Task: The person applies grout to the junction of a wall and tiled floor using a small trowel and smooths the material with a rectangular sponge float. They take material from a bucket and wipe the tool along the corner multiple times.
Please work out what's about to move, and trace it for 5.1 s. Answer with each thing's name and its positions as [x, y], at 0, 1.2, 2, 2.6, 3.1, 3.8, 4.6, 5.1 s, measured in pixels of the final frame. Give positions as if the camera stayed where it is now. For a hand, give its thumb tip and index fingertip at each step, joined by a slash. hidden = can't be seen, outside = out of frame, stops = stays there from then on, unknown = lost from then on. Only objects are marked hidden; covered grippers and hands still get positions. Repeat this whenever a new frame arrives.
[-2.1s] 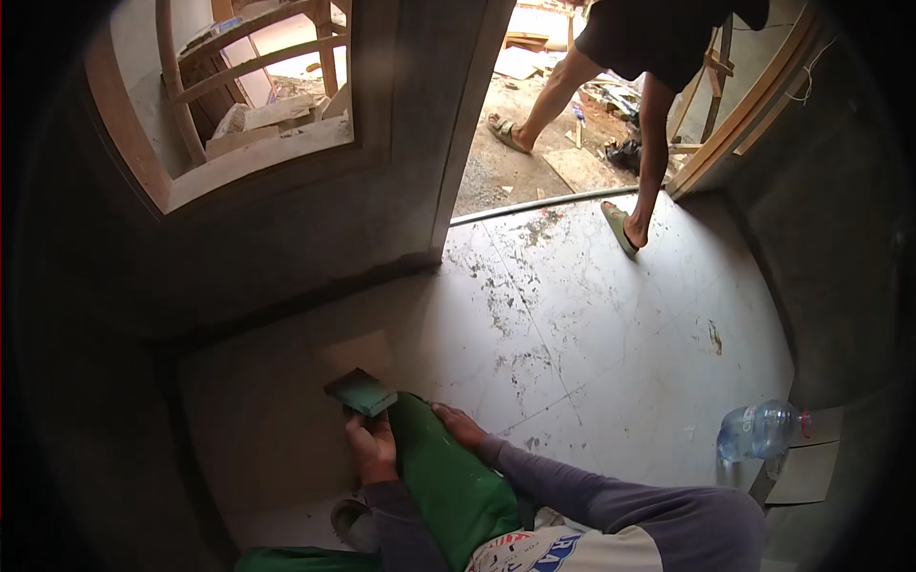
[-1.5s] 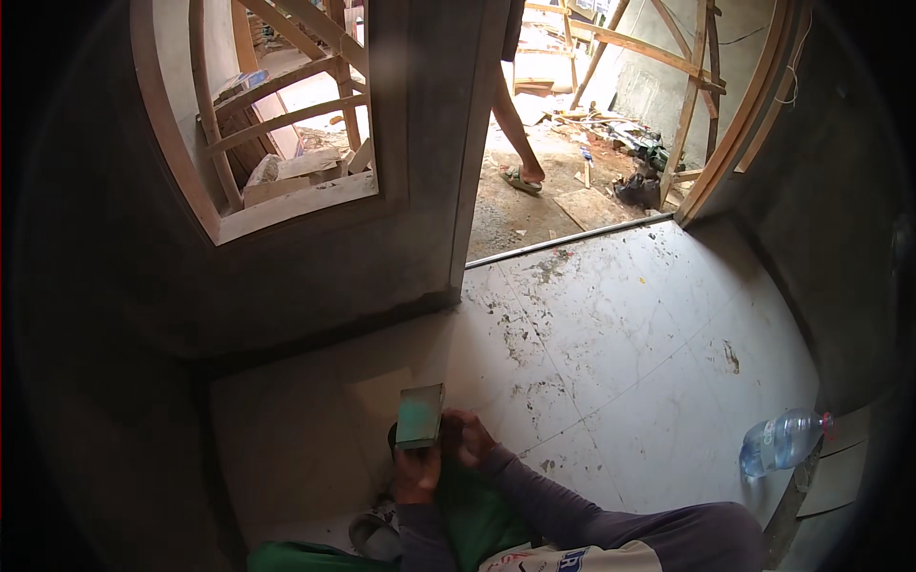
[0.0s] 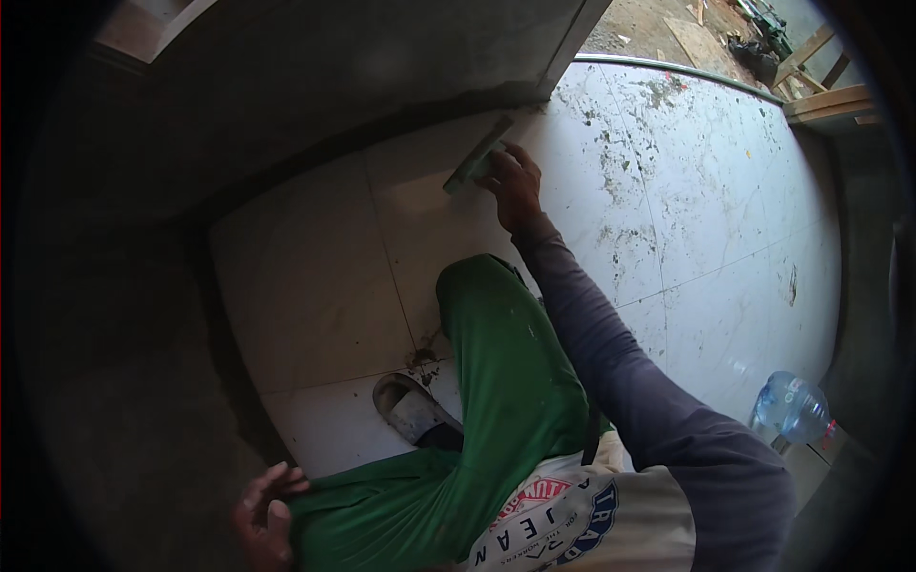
green sponge float: [477, 154] [525, 112] [503, 121] [473, 120] [444, 141] [362, 266] [378, 249] [378, 237]
left hand: [278, 500]/[282, 472] [306, 461]/[312, 460] [311, 460]/[317, 467] [312, 447]/[321, 459] [310, 449]/[316, 449] [292, 441]/[295, 429] outside outside
right hand: [503, 153]/[501, 142] [527, 108]/[527, 97] [511, 120]/[519, 109] [496, 115]/[506, 107] [473, 125]/[486, 116] [368, 248]/[359, 237] [395, 250]/[388, 239] [404, 242]/[398, 233]

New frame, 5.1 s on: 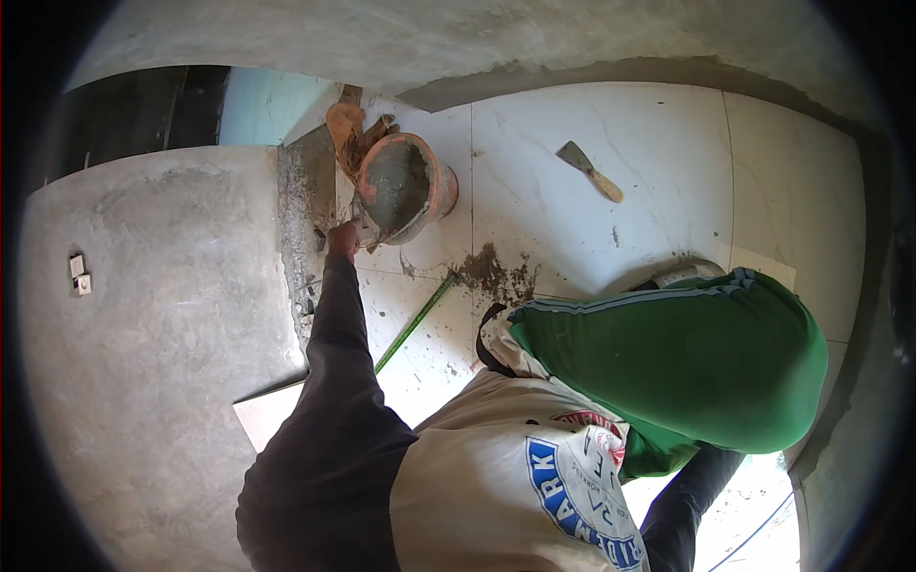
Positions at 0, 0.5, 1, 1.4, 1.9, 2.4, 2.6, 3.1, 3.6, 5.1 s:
green sponge float: [793, 311] [797, 312] [801, 313] [778, 321] [772, 325] stops
grey cement-coated rectangular trowel: [359, 229] [302, 238] [525, 121] [700, 126] [866, 369] [808, 465] [800, 465] [804, 454] [807, 442] [803, 453]
left hand: [356, 213]/[359, 220] [300, 237]/[309, 238] [473, 127]/[520, 104] [687, 124]/[705, 118] [866, 373]/[866, 362] [799, 465]/[811, 463] [790, 465]/[802, 463] [795, 458]/[806, 442] [799, 432]/[813, 432] [796, 442]/[805, 447]
right hand: [785, 340]/[787, 329] [778, 345]/[780, 334] [793, 348]/[799, 340] [788, 323]/[786, 315] [745, 470]/[748, 467] [675, 515]/[669, 528] [674, 515]/[668, 529] unknown

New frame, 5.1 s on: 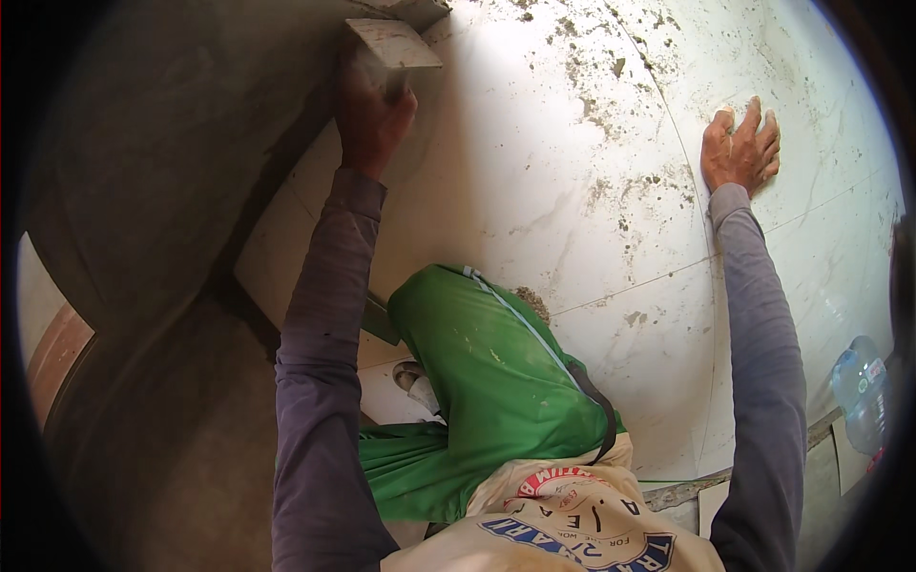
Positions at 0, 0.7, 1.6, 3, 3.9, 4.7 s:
grey cement-coated rectangular trowel: [394, 44] [390, 52] [375, 42] [383, 47] [387, 35] [225, 381]
left hand: [403, 86]/[385, 59] [402, 93]/[384, 66] [395, 79]/[375, 55] [409, 68]/[377, 52] [400, 63]/[377, 47] [241, 398]/[222, 382]

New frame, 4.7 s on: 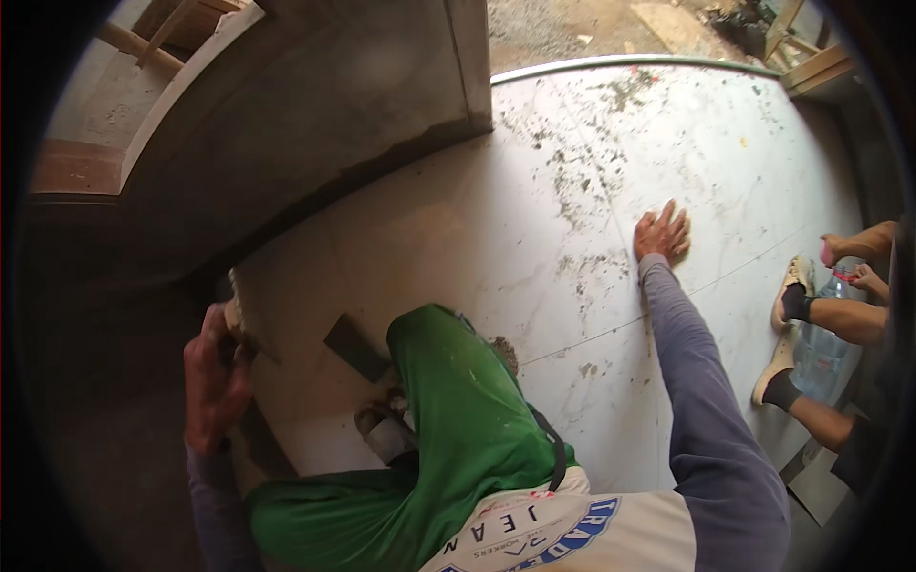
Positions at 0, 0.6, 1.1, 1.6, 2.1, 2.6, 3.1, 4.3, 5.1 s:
grey cement-coated rectangular trowel: [246, 317] [242, 377] [287, 378] [324, 372] [419, 247] [449, 159] [400, 186] [467, 155] [294, 368]
left hand: [249, 344]/[245, 315] [261, 396]/[252, 373] [285, 402]/[278, 385] [307, 408]/[302, 389] [250, 464]/[234, 427] [268, 469]/[265, 453] [276, 467]/[278, 456] [277, 470]/[279, 460] [266, 448]/[269, 430]
right hand: [645, 217]/[668, 204] [474, 356]/[478, 346] [299, 436]/[302, 407] [308, 396]/[325, 379] [427, 260]/[430, 250] [453, 158]/[467, 150] [408, 187]/[416, 175] [470, 158]/[468, 154] [309, 362]/[295, 358]

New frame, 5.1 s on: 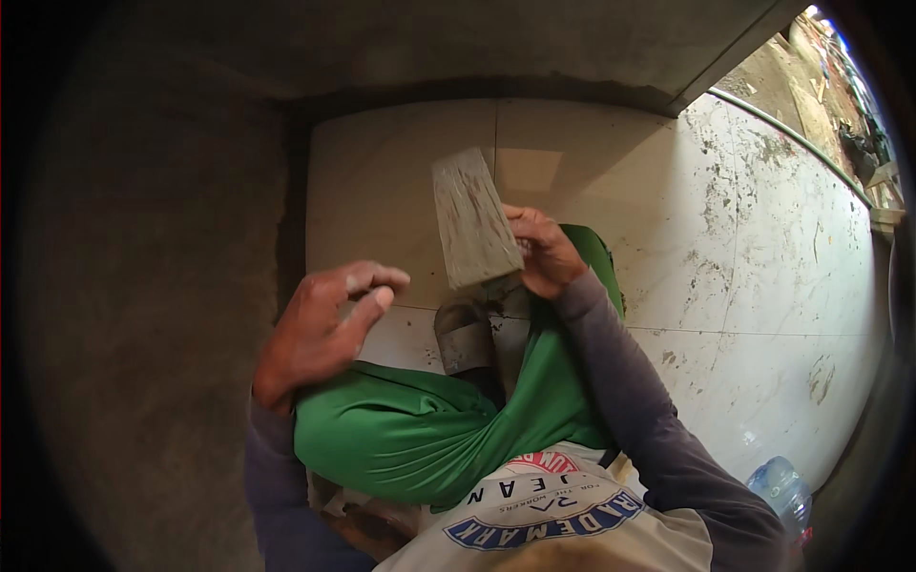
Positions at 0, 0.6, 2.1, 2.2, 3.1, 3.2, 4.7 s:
green sponge float: [494, 289] [494, 289] [494, 289] [494, 289] [494, 289] [494, 289] [142, 175]
grey cement-coated rectangular trowel: [475, 219] [424, 214] [363, 278] [367, 282] [363, 296] stops
left hand: [392, 305]/[399, 282] [390, 216]/[406, 189] [359, 280]/[361, 258] [360, 288]/[361, 268] [472, 255]/[469, 224] [477, 256]/[475, 225] [227, 145]/[240, 117]
right hand: [504, 219]/[469, 211] [560, 224]/[530, 218] [596, 283]/[612, 256] [590, 276]/[614, 246] [582, 266]/[607, 239] [577, 270]/[603, 240] [572, 260]/[611, 215]

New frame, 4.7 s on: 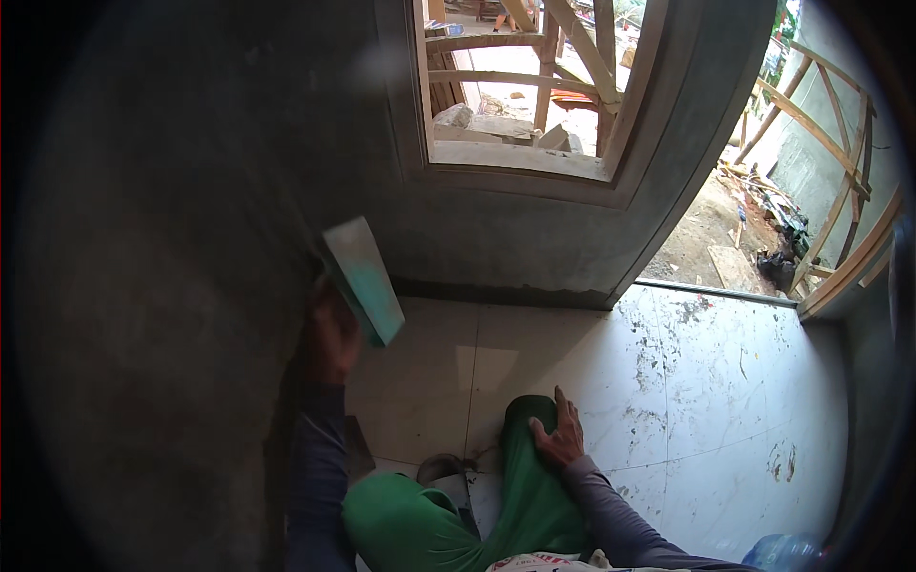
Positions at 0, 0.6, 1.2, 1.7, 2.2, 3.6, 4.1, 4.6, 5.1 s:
green sponge float: [364, 280] [430, 277] [381, 302] [464, 314] [500, 306] [391, 323] [409, 321] [336, 303] [435, 308]
left hand: [329, 284]/[343, 270] [410, 278]/[420, 263] [378, 302]/[374, 295] [455, 315]/[449, 311] [495, 307]/[479, 303] [388, 320]/[380, 317] [404, 318]/[398, 312] [337, 315]/[329, 302] [426, 309]/[426, 312]
right hand: [534, 418]/[561, 385] [581, 389]/[593, 380] [605, 396]/[620, 380] [609, 396]/[625, 380] stops

